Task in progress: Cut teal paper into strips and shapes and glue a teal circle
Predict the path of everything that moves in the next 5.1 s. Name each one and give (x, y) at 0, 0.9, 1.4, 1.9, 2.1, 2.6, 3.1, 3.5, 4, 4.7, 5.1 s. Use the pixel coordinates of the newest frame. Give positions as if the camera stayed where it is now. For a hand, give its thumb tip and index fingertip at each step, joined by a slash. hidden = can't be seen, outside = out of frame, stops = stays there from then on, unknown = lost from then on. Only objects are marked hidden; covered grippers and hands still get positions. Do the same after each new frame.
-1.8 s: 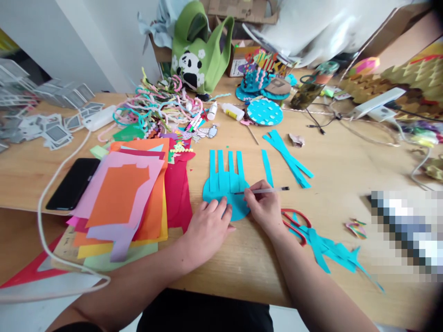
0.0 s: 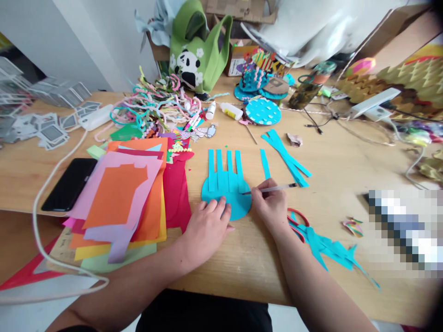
grey pen: (271, 189) (295, 199) (282, 204) (284, 196) (285, 192) (296, 177) (281, 160) (248, 154) (246, 153) (260, 143) (238, 148)
teal paper strip: (239, 172) (239, 172) (239, 172) (239, 172) (239, 172) (239, 172) (239, 172) (239, 176) (245, 175) (264, 155) (269, 153)
teal paper strip: (230, 172) (230, 172) (230, 172) (230, 172) (230, 172) (230, 172) (230, 172) (230, 172) (236, 162) (258, 156) (259, 157)
left hand: (232, 228)/(230, 207) (233, 225)/(230, 208) (234, 225)/(227, 213) (235, 221)/(228, 211) (235, 222)/(229, 210) (235, 225)/(224, 219) stops
right hand: (254, 189)/(257, 195) (273, 187)/(276, 193) (269, 186)/(267, 179) (275, 183)/(275, 174) (273, 181)/(274, 174) (280, 171)/(280, 168) (267, 171)/(264, 166) (227, 163)/(242, 158) (239, 165)/(241, 157) (256, 148)/(255, 144) (229, 149)/(239, 147)

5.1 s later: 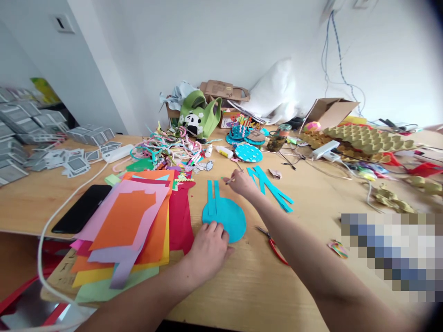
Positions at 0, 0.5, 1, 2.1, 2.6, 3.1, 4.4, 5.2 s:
grey pen: (232, 179) (219, 183) (229, 179) (291, 170) (282, 204) (260, 199) hidden hidden
glue bottle with yellow label: (224, 151) (224, 151) (224, 151) (224, 151) (224, 151) (224, 151) (266, 181) (273, 199)
teal paper strip: (217, 197) (209, 192) (218, 186) (245, 183) (245, 183) (245, 183) hidden hidden
teal paper strip: (210, 197) (207, 190) (216, 185) (244, 184) (244, 184) (244, 184) hidden hidden
left hand: (231, 248)/(224, 241) (231, 248)/(224, 240) (232, 250)/(224, 240) (230, 248)/(225, 241) (221, 241)/(227, 237) (218, 241)/(222, 241) (222, 243)/(224, 243) (224, 233)/(218, 206)
right hand: (225, 179)/(233, 178) (208, 193)/(211, 187) (226, 194)/(223, 185) (282, 176)/(282, 173) (279, 205)/(272, 200) (270, 213)/(255, 206) (268, 182)/(271, 179) (291, 192)/(276, 193)

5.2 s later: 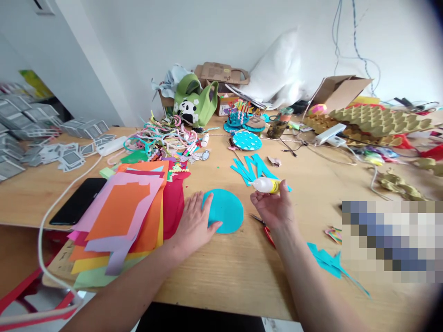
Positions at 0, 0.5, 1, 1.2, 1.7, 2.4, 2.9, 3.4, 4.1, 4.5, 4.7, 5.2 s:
plain teal paper circle: (222, 211) (222, 211) (222, 211) (222, 211) (223, 213) (220, 212) (219, 212) (219, 210) (220, 211) (219, 213) (221, 224) (220, 217)
glue bottle with yellow label: (268, 186) (264, 188) (260, 187) (261, 186) (264, 187) (260, 185) (260, 186) (264, 185) (258, 180) (260, 194) (252, 180) (259, 191)
left hand: (218, 221)/(212, 195) (216, 223)/(211, 194) (217, 222)/(209, 192) (219, 225)/(212, 193) (220, 227)/(213, 193) (225, 239)/(229, 229) (217, 235)/(223, 231) (212, 211)/(217, 204) (203, 218)/(214, 197) (202, 220)/(211, 193) (213, 225)/(211, 199) (215, 237)/(219, 197)
right hand: (286, 179)/(272, 180) (282, 180)/(270, 183) (273, 183)/(266, 183) (277, 181)/(267, 182) (279, 181)/(269, 183) (271, 184)/(268, 182) (270, 182)/(266, 182) (277, 181)/(271, 182) (269, 175)/(266, 177) (270, 187)/(266, 189) (261, 176)/(260, 179) (270, 186)/(266, 186)

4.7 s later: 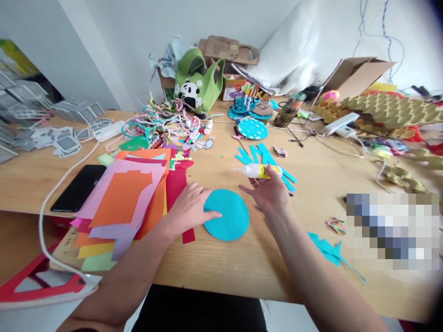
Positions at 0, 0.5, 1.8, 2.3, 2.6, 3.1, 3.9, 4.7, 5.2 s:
glue bottle with yellow label: (261, 172) (269, 182) (258, 182) (249, 186) (246, 186) (242, 185) stops
left hand: (218, 215)/(216, 190) (220, 227)/(224, 188) (223, 230)/(216, 199) (222, 225)/(214, 200) (221, 224)/(216, 197) stops
right hand: (271, 166)/(268, 170) (280, 177)/(275, 178) (254, 177)/(254, 181) (238, 185)/(248, 184) (234, 185)/(246, 186) (230, 184)/(244, 186) stops

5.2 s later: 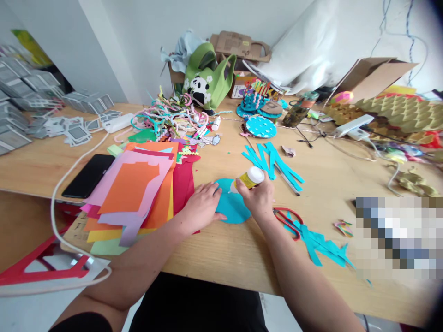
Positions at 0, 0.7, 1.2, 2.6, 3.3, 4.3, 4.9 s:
glue bottle with yellow label: (249, 180) (248, 179) (248, 179) (249, 179) (261, 178) stops
right hand: (237, 179)/(251, 180) (236, 179)/(249, 180) (236, 179)/(249, 180) (237, 179)/(250, 180) (263, 169)/(263, 176) (262, 172)/(266, 178) (253, 177)/(266, 179)

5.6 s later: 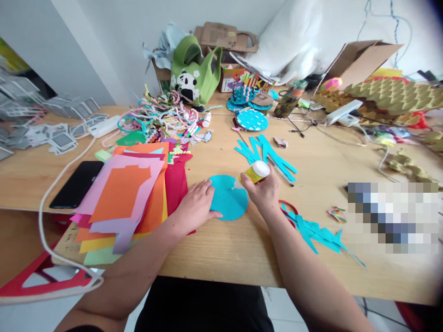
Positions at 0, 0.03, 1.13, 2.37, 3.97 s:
glue bottle with yellow label: (253, 174) (253, 174) (254, 174) (268, 170) (267, 170)
right hand: (241, 174)/(255, 174) (241, 174)/(255, 174) (242, 173)/(257, 175) (261, 165)/(268, 169) (259, 166)/(268, 169)

